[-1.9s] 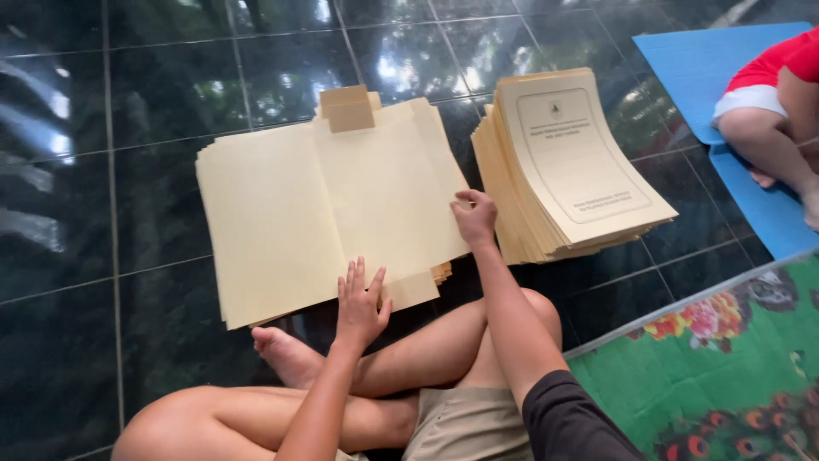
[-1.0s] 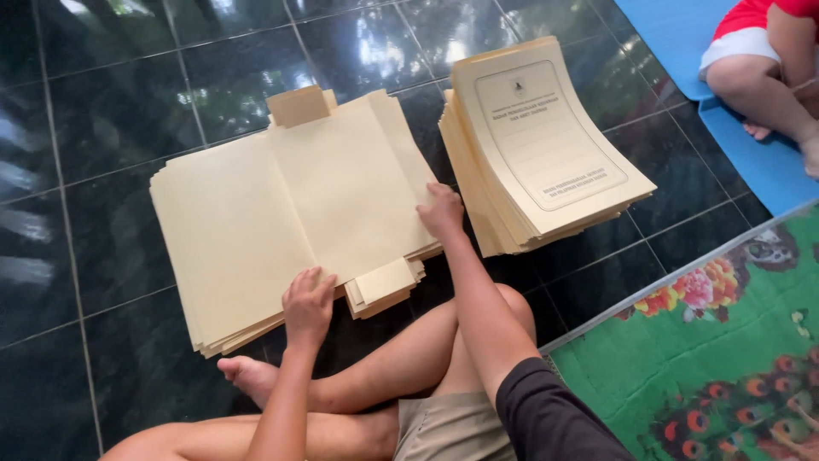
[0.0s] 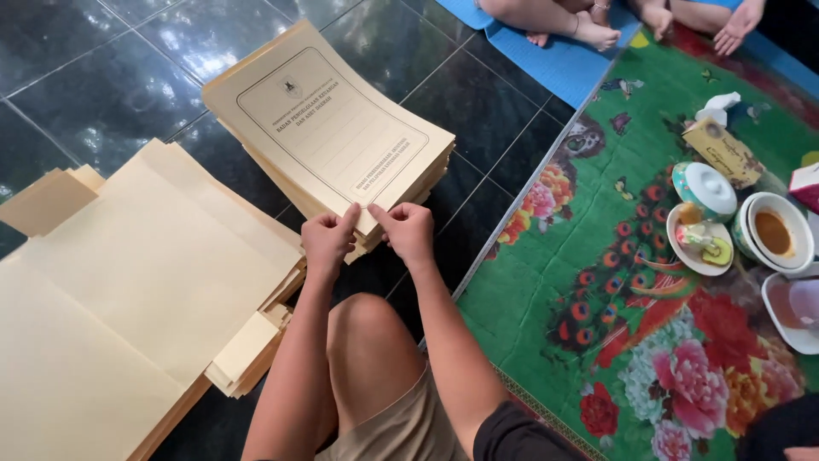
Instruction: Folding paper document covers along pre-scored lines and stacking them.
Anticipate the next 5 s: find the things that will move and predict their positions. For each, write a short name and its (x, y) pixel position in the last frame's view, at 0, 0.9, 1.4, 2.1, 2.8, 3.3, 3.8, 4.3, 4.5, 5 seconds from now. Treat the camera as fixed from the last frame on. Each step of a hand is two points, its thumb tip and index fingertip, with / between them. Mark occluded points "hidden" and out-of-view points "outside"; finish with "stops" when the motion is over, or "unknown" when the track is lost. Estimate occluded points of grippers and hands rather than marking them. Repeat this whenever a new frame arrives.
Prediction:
cream paper document cover: (330, 128) (353, 120) (344, 128) (346, 125) (333, 129) (171, 279) (171, 277) (172, 272) stops
left hand: (354, 208)/(347, 233) (364, 220)/(361, 229) (363, 222)/(362, 224) (366, 216)/(366, 231) (342, 226)/(348, 229) (162, 416)/(171, 407) (170, 414)/(167, 426) (193, 402)/(175, 416) (195, 399)/(154, 394) (207, 390)/(176, 381)
right hand: (372, 209)/(385, 223) (379, 214)/(386, 225) (378, 214)/(383, 226) (383, 207)/(384, 222) (377, 208)/(382, 219) (252, 293)/(251, 264) (251, 307)/(268, 277) (239, 316)/(250, 290) (234, 321)/(249, 294) (227, 317)/(243, 288)

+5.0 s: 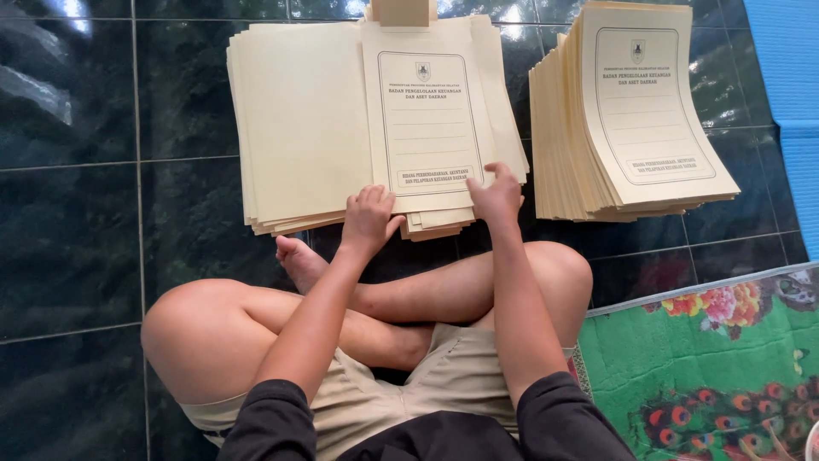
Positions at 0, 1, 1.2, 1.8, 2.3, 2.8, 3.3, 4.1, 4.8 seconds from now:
cream paper document cover: (427, 119) (358, 130) (357, 130) (356, 125) (360, 121) (362, 126) (370, 131) (327, 157) (327, 144)
left hand: (403, 217)/(392, 193) (394, 198)/(374, 182) (390, 196)/(373, 186) (395, 218)/(373, 181) (391, 220)/(373, 180) (391, 221)/(374, 181) (408, 224)/(405, 193) (397, 211)/(364, 206) (422, 222)/(447, 192)
right hand: (470, 180)/(487, 171) (413, 199)/(420, 200) (407, 211)/(416, 231) (404, 222)/(411, 211) (432, 218)/(429, 211) (428, 222)/(429, 213) (483, 208)/(494, 198) (473, 185)/(470, 159) (459, 144)/(464, 134)

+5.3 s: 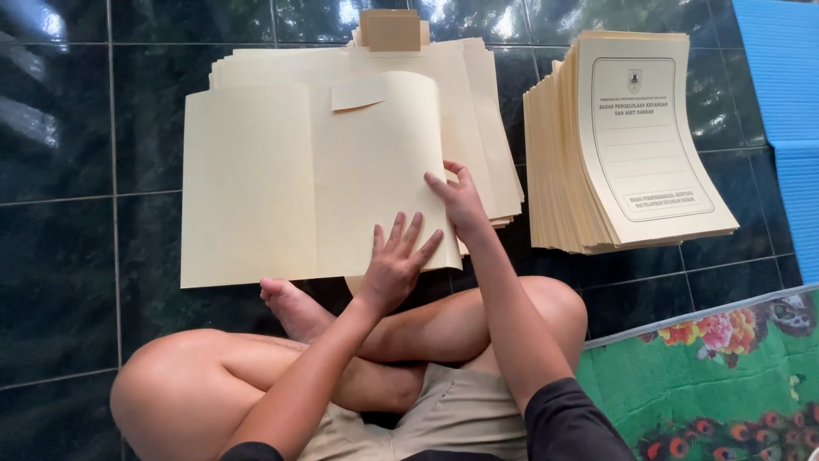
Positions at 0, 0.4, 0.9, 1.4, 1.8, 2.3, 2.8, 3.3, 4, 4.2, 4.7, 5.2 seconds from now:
cream paper document cover: (316, 179) (313, 179) (319, 181) (313, 180) (323, 197) (328, 198) (326, 198) (329, 185) (346, 139) (354, 133) (347, 145) (353, 148)
left hand: (420, 260)/(442, 234) (418, 257)/(441, 232) (430, 270)/(424, 230) (384, 251)/(369, 210) (384, 258)/(371, 218) (376, 253)/(364, 215) (375, 254)/(363, 216) (384, 253)/(369, 211) (384, 281)/(375, 218) (375, 247)/(378, 221) (369, 226)/(378, 209) (381, 230)/(389, 214)
right hand: (430, 174)/(444, 165) (430, 191)/(424, 187) (447, 200)/(465, 186) (373, 189)/(386, 162) (322, 143)/(338, 116) (287, 119)/(303, 92) (295, 117)/(326, 89) (386, 156)/(417, 132) (487, 174)/(504, 157) (491, 172)/(503, 157) (528, 151)/(497, 165) (453, 241)/(451, 235)

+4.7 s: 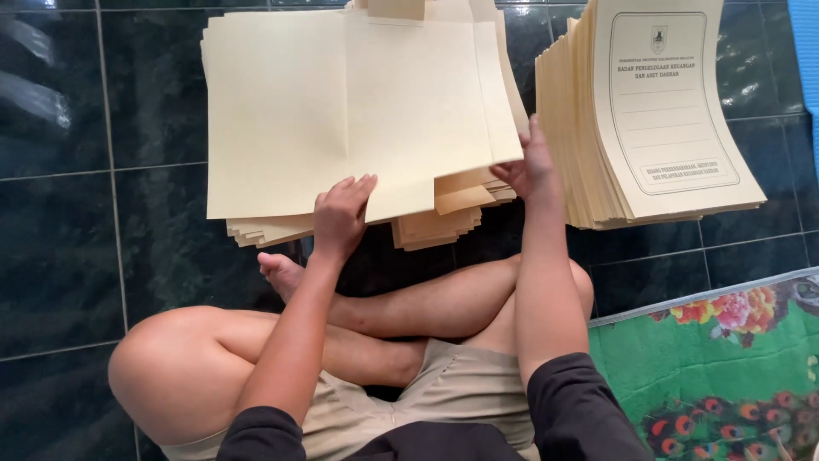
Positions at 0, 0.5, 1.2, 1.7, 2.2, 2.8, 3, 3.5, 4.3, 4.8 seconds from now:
cream paper document cover: (351, 113) (357, 115) (357, 108) (338, 130) (338, 130) (338, 130) (338, 130) (338, 130) hidden hidden
cream paper document cover: (668, 102) (668, 102) (668, 102) (668, 102) (661, 125) (471, 90) (421, 101) (420, 137) (357, 134) (354, 123)
left hand: (369, 195)/(378, 178) (381, 199)/(389, 183) (398, 216)/(409, 197) (582, 190)/(571, 194) (646, 190)/(621, 196) (422, 183)/(417, 159) (374, 202)/(370, 178) (393, 223)/(356, 192) (340, 215)/(388, 263) (397, 238)/(389, 207)
right hand: (539, 115)/(506, 132) (458, 212)/(456, 207) (445, 194)/(451, 186) (708, 165)/(710, 170) (724, 194)/(722, 205) (583, 151)/(597, 140) (513, 160)/(543, 131) (475, 164)/(477, 145) (410, 208)/(414, 189) (419, 237)/(408, 216)

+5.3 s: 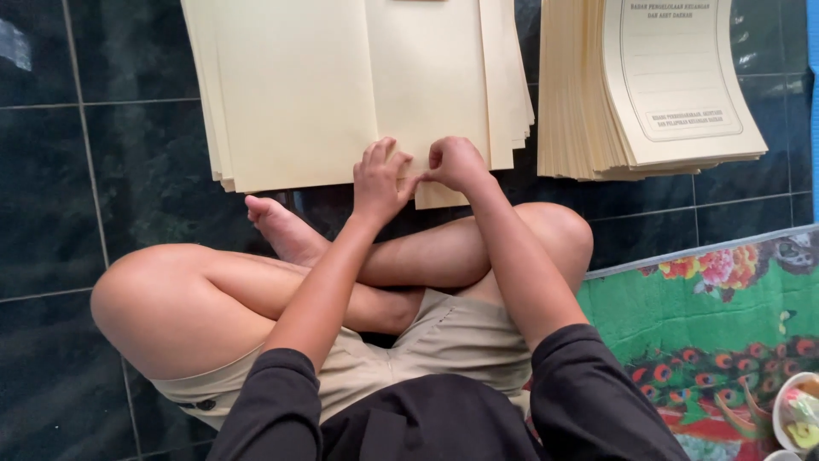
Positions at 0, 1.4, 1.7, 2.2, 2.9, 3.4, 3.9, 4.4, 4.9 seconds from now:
cream paper document cover: (370, 74) (360, 65) (351, 56) (336, 64) (350, 57) (338, 67) (334, 70) (341, 81) (349, 71)
left hand: (420, 177)/(409, 160) (453, 195)/(443, 145) (447, 183)/(442, 135) (421, 167)/(456, 139) (440, 176)/(474, 156) (425, 162)/(418, 129) (422, 170)/(414, 139) (422, 174)/(415, 143) (417, 165)/(395, 120)
right hand: (428, 181)/(438, 171) (526, 138)/(515, 118) (523, 68)/(471, 88) (489, 107)/(493, 91) (514, 57)/(473, 67) (436, 120)/(454, 81) (430, 94)/(452, 74) (436, 31)/(458, 24) (402, 59)/(402, 27)

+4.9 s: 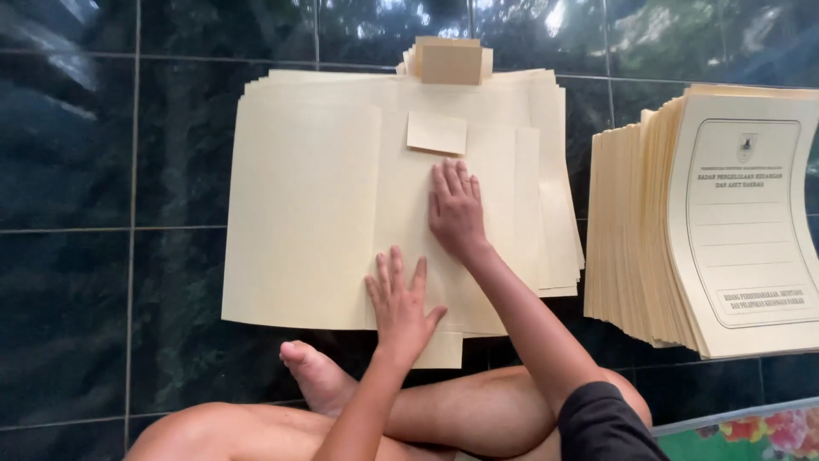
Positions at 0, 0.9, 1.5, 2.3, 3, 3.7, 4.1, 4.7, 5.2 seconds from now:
cream paper document cover: (379, 220) (374, 229) (375, 224) (376, 205) (388, 208) (406, 186) stops
cream paper document cover: (755, 220) (755, 220) (755, 220) (755, 220) (755, 220) (755, 220) (755, 220) (752, 221) (739, 216)
left hand: (444, 310)/(423, 261) (439, 310)/(417, 263) (438, 308)/(416, 261) (435, 304)/(418, 266) (374, 323)/(382, 281) (444, 315)/(431, 289) (670, 330)/(658, 328) (712, 312)/(689, 325) (687, 294)/(677, 319)
right hand: (433, 196)/(435, 166) (390, 149)/(406, 121) (379, 145)/(395, 124) (485, 253)/(503, 223) (506, 285)/(548, 271) (596, 246)/(618, 234) outside outside (814, 315)/(812, 317)

